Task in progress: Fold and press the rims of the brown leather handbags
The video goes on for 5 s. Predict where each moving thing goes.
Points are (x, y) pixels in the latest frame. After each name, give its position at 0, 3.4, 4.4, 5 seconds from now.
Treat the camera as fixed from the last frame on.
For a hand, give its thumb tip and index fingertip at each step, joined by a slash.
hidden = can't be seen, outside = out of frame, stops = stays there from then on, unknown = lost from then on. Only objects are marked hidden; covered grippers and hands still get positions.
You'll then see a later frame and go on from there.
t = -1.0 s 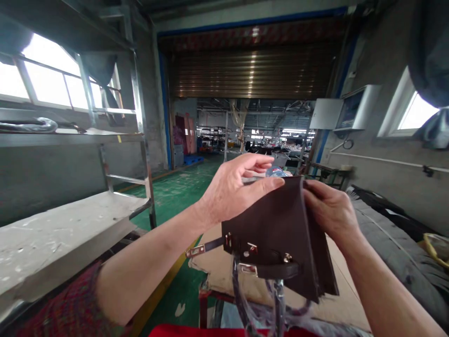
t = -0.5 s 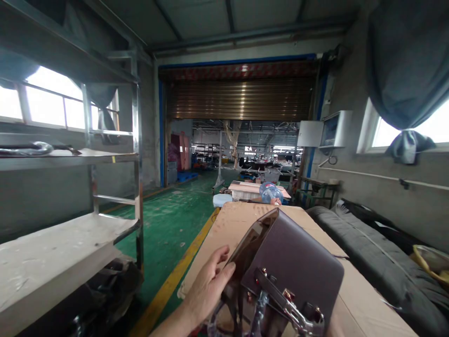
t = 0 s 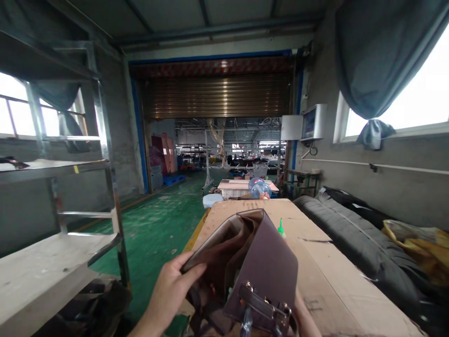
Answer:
brown leather handbag: (246, 271) (237, 281) stops
left hand: (205, 263)/(207, 259) (216, 258)/(220, 253) (216, 259)/(216, 253) (217, 258)/(215, 253)
right hand: (275, 270)/(276, 277) (240, 258)/(234, 262) (229, 243)/(233, 246) (232, 241)/(236, 242)

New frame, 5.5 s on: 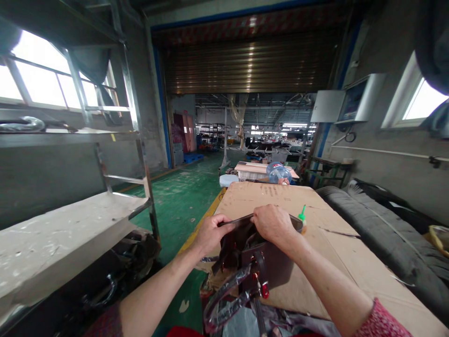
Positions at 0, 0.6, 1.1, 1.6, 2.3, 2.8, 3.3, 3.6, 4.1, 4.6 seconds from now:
brown leather handbag: (256, 255) (260, 251) (260, 251) (260, 252) (261, 250) stops
left hand: (234, 225)/(233, 228) (239, 221)/(239, 225) (241, 222)/(240, 226) (249, 223)/(245, 224) (257, 217)/(259, 218) (257, 219)/(258, 220) (265, 215)/(269, 211) (264, 215)/(270, 211) (265, 216)/(270, 213) (273, 219)/(270, 216)
right hand: (254, 217)/(258, 220) (266, 216)/(267, 218) (269, 210)/(266, 206) (268, 210)/(266, 212) (278, 211)/(276, 208) (278, 211)/(277, 212) (283, 214)/(277, 208) stops

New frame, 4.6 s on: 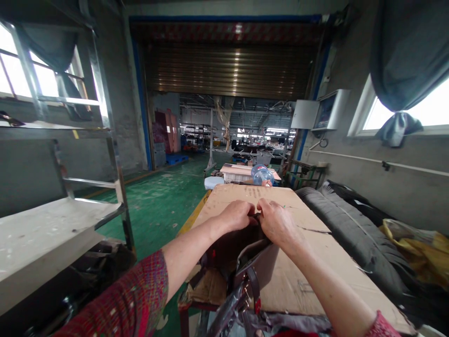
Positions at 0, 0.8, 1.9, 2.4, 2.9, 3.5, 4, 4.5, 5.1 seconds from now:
brown leather handbag: (243, 253) (248, 243) (247, 247) (246, 249) (241, 251) (241, 250) stops
left hand: (254, 222)/(251, 219) (223, 212)/(223, 213) (247, 213)/(246, 214) (244, 209)/(243, 210) (239, 209)/(236, 211) (239, 208)/(236, 210) (239, 207)/(235, 210) (238, 207)/(235, 209) (230, 207)/(229, 209)
right hand: (264, 215)/(260, 211) (264, 241)/(269, 225) (266, 231)/(269, 222) (268, 225)/(268, 222) (265, 222)/(265, 218) (265, 219)/(264, 219) (259, 215)/(259, 217) (249, 213)/(252, 215) (247, 211)/(250, 216)

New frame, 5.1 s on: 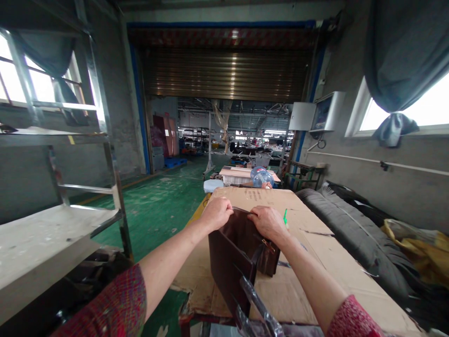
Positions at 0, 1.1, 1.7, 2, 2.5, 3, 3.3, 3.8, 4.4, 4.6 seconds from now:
left hand: (232, 211)/(231, 214) (231, 209)/(230, 210) (232, 212)/(229, 206) (225, 222)/(226, 210) (226, 219)/(223, 216) (226, 218)/(226, 215) (226, 216)/(229, 214) (226, 217)/(226, 216) (227, 214)/(225, 215) (227, 213)/(225, 214)
right hand: (249, 215)/(253, 220) (239, 213)/(243, 216) (236, 213)/(239, 216) (245, 216)/(250, 219) (240, 217)/(244, 221) stops

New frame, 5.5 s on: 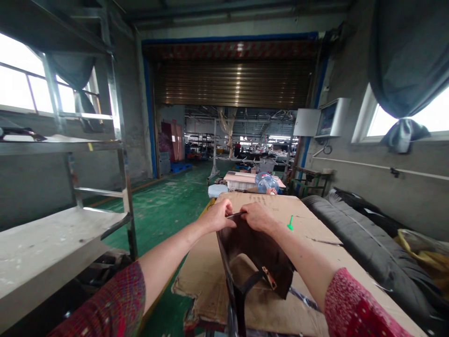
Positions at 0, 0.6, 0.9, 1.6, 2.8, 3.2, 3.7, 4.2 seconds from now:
brown leather handbag: (253, 263) (246, 275) (247, 275) (247, 275) (247, 275) (248, 275) (249, 273) (244, 274)
left hand: (234, 225)/(232, 211) (234, 222)/(234, 220) (237, 219)/(238, 220) (238, 221)/(239, 223) (238, 220)/(239, 221) (239, 219)/(239, 221) (237, 217)/(238, 219) (234, 223)/(234, 219)
right hand: (244, 216)/(240, 216) (249, 219)/(250, 221) (251, 220)/(249, 215) (252, 220)/(250, 217) (251, 220)/(250, 217) (252, 220)/(250, 217) (248, 218)/(249, 217) (245, 218)/(243, 218)

